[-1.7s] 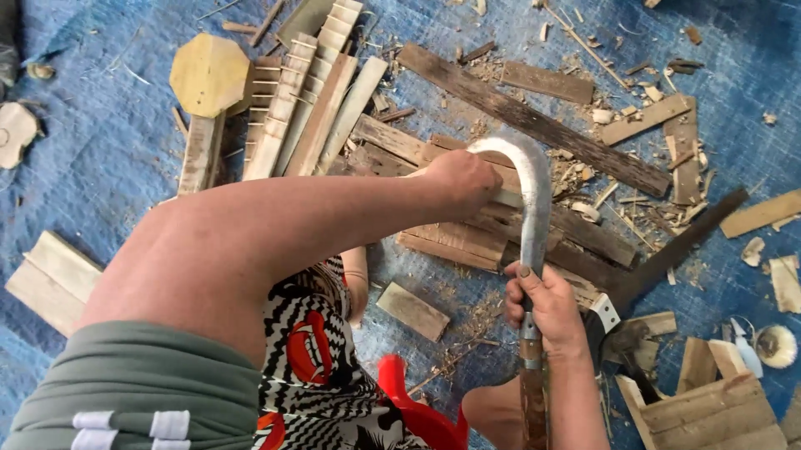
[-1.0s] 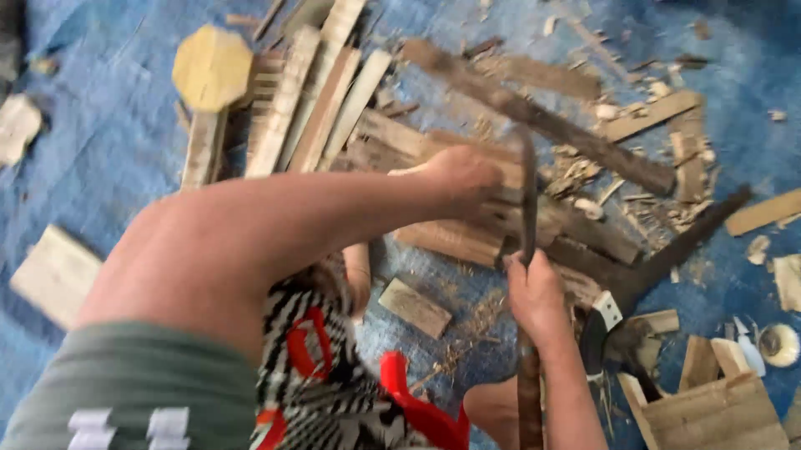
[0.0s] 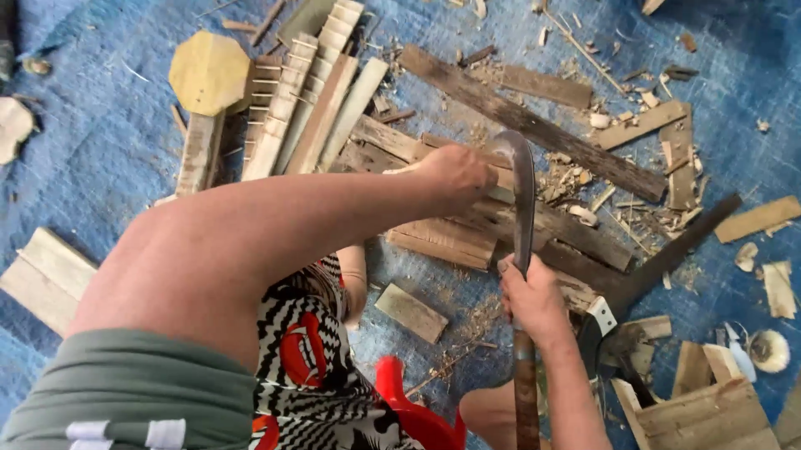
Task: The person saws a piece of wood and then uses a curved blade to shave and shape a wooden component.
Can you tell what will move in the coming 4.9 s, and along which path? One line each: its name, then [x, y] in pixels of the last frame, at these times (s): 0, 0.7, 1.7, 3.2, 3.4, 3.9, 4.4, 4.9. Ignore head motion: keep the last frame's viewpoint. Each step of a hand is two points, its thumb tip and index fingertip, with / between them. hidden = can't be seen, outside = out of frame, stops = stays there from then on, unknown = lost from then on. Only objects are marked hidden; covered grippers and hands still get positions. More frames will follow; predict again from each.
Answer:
curved billhook with wooden handle: [523, 252] [527, 251] [528, 264] [548, 264] [592, 266] [531, 259] [533, 246] [573, 252]
small pale wooden stick: [453, 184] [458, 183] [456, 187] [482, 195] [486, 191] [479, 195] [475, 180] [474, 187]
left hand: [471, 200]/[468, 184] [476, 185]/[477, 179] [469, 199]/[466, 185] [482, 192]/[482, 195] [486, 192]/[480, 192] [479, 194]/[479, 190] [486, 188]/[480, 188] [477, 190]/[474, 189]
right hand: [506, 263]/[503, 272] [507, 260]/[504, 265] [512, 272]/[509, 283] [530, 279]/[527, 283] [552, 290]/[549, 283] [515, 268]/[514, 273] [513, 267]/[514, 270] [541, 278]/[543, 263]

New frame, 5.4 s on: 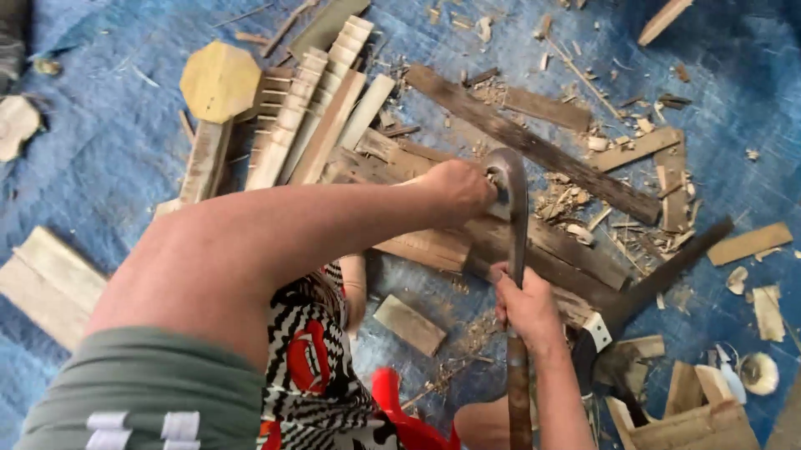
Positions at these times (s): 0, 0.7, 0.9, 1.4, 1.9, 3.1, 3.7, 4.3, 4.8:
curved billhook with wooden handle: [517, 265] [500, 251] [503, 247] [515, 250] [513, 251] [495, 241] [498, 236] [497, 250] [496, 250]
small pale wooden stick: [458, 198] [442, 198] [440, 185] [440, 207] [440, 195] [422, 190] [418, 180] [430, 198] [415, 198]
left hand: [468, 204]/[472, 202] [444, 207]/[451, 190] [445, 210]/[448, 192] [458, 204]/[456, 198] [461, 200]/[462, 197] [444, 196]/[448, 197] [460, 188]/[458, 178] [442, 191]/[448, 192] [439, 198]/[443, 197]
right hand: [499, 274]/[494, 276] [487, 258]/[482, 272] [492, 254]/[487, 269] [502, 258]/[507, 264] [503, 264]/[509, 267] [488, 253]/[485, 270] [489, 254]/[486, 266] [501, 250]/[495, 275] [484, 258]/[485, 275]

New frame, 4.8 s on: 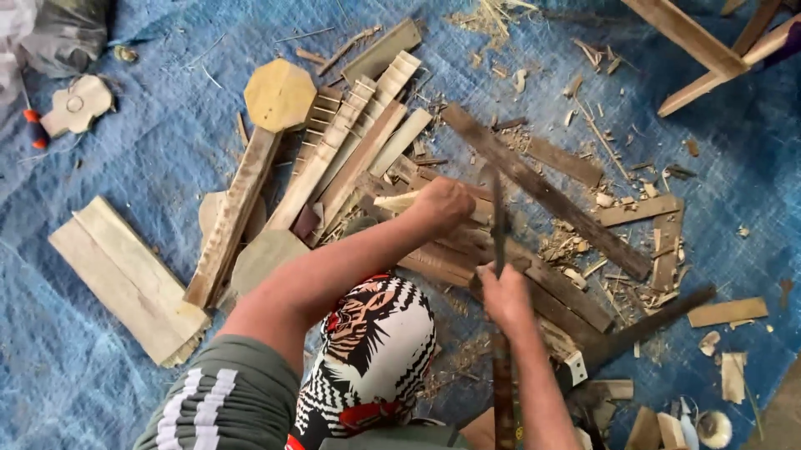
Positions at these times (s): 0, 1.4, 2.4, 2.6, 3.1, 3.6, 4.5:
curved billhook with wooden handle: [499, 262] [558, 268] [532, 262] [524, 263] [497, 256] stops
small pale wooden stick: [432, 207] [450, 210] [455, 221] [455, 221] [438, 208] [440, 206] [436, 196]
left hand: [454, 211]/[456, 210] [463, 210]/[463, 201] [462, 209]/[464, 204] [462, 208]/[465, 206] [459, 205]/[458, 205] [460, 202]/[462, 198] [473, 198]/[477, 189]
right hand: [488, 268]/[486, 282] [525, 258]/[528, 292] [512, 266]/[504, 271] [506, 268]/[512, 280] [495, 257]/[499, 269] [489, 257]/[483, 270] [483, 264]/[487, 266]

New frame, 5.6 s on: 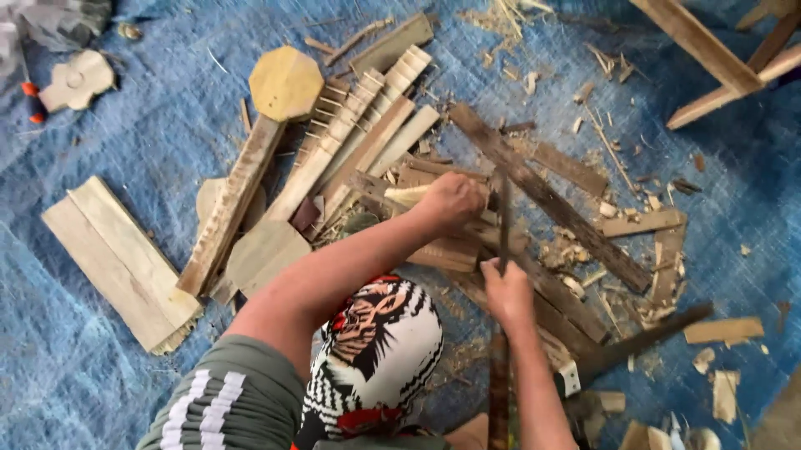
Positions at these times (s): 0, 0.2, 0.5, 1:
curved billhook with wooden handle: [503, 260] [556, 267] [495, 251] [498, 259]
small pale wooden stick: [441, 204] [446, 205] [436, 187] [438, 202]
right hand: [491, 262]/[490, 275] [525, 266]/[526, 262] [484, 263]/[479, 268] [482, 261]/[480, 267]

